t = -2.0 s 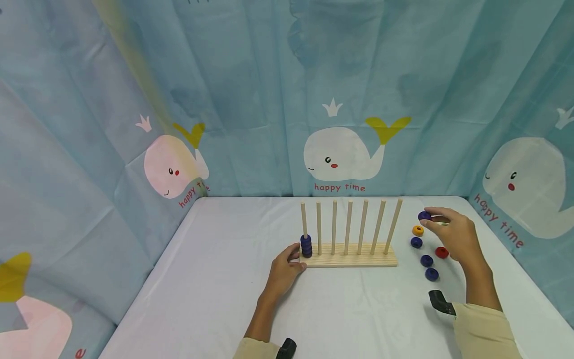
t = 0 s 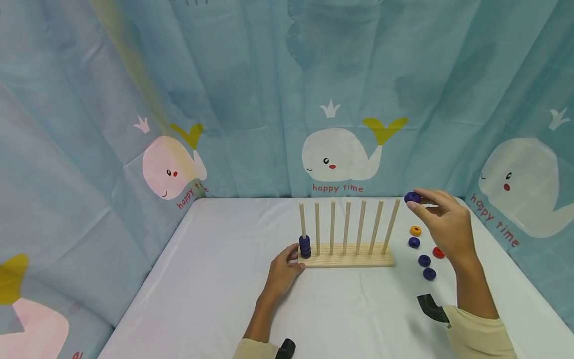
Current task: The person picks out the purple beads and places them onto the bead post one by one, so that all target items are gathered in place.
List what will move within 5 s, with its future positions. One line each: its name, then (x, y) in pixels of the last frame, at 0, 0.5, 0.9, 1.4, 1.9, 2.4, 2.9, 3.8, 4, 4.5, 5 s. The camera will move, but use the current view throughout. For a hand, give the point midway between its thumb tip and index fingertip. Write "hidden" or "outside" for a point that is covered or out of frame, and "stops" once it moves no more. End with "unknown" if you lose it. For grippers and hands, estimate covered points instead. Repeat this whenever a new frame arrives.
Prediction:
purple bead: (412, 198) (400, 199) (388, 202) (374, 200) (355, 199) (341, 201) (326, 203) (307, 204) (305, 204) stops
right hand: (410, 198) (397, 201) (386, 205) (372, 203) (351, 202) (337, 204) (322, 204) (302, 206) (300, 206) (297, 204) (296, 204)

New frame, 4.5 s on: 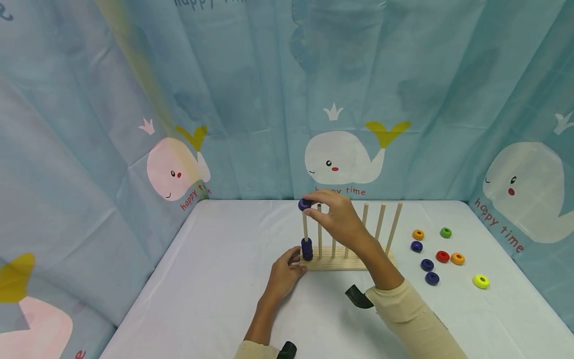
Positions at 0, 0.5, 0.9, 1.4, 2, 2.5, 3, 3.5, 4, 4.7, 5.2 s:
purple bead: (305, 204) (304, 205) (304, 206) (306, 236) stops
right hand: (299, 206) (298, 206) (299, 207) (303, 205) (320, 206) (343, 213) (367, 221) (390, 228) (413, 227) (415, 232) (415, 237)

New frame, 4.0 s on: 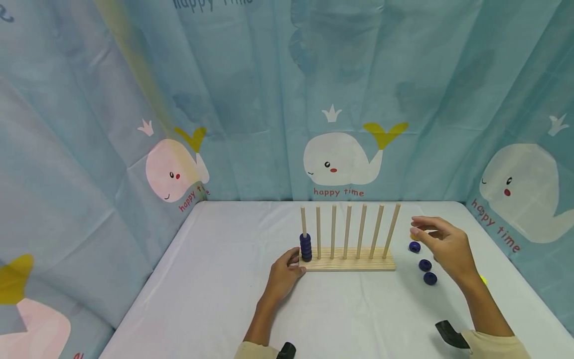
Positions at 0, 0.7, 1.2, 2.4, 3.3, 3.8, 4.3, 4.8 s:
right hand: (411, 227) (413, 232) (413, 237) (407, 247) (406, 255) (405, 257) (406, 259) (405, 251)

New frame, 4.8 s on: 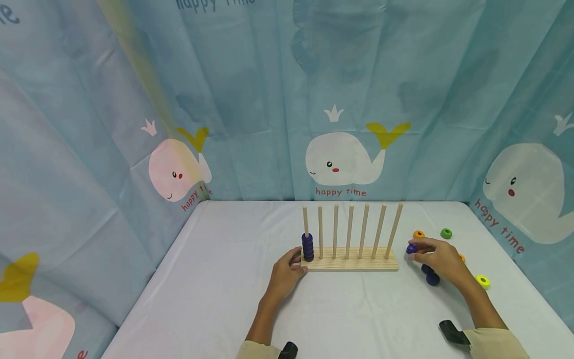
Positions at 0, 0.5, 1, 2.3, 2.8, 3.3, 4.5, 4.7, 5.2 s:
purple bead: (412, 249) (412, 245) (414, 239) (420, 222) (420, 216) (411, 210) (375, 203) (370, 204) (357, 202)
right hand: (408, 252) (408, 245) (409, 240) (416, 225) (416, 218) (408, 214) (373, 207) (366, 207) (352, 205)

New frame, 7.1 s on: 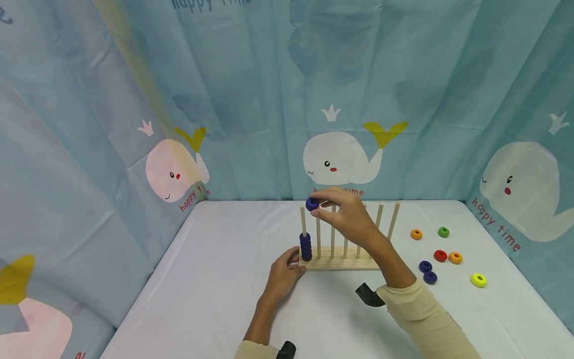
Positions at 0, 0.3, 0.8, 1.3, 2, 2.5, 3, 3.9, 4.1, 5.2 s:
purple bead: (312, 203) (308, 205) (305, 205) (303, 204) (304, 232) stops
right hand: (307, 206) (302, 207) (299, 208) (297, 207) (300, 206) (313, 207) (337, 216) (376, 228) (382, 230) (413, 230)

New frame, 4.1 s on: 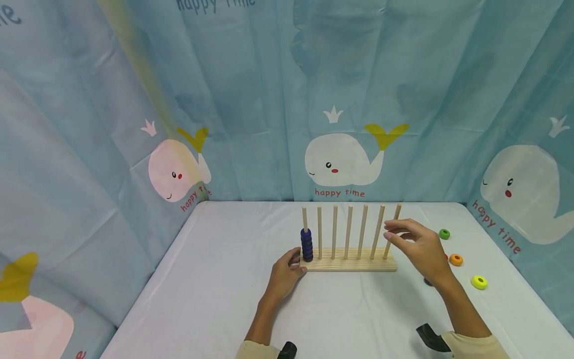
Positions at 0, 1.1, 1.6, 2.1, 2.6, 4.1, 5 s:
purple bead: (426, 267) (426, 267) (426, 267) (426, 267) (426, 267) (420, 259) (420, 244)
right hand: (383, 231) (415, 232) (418, 238) (421, 247) (422, 255) (416, 257) (417, 245)

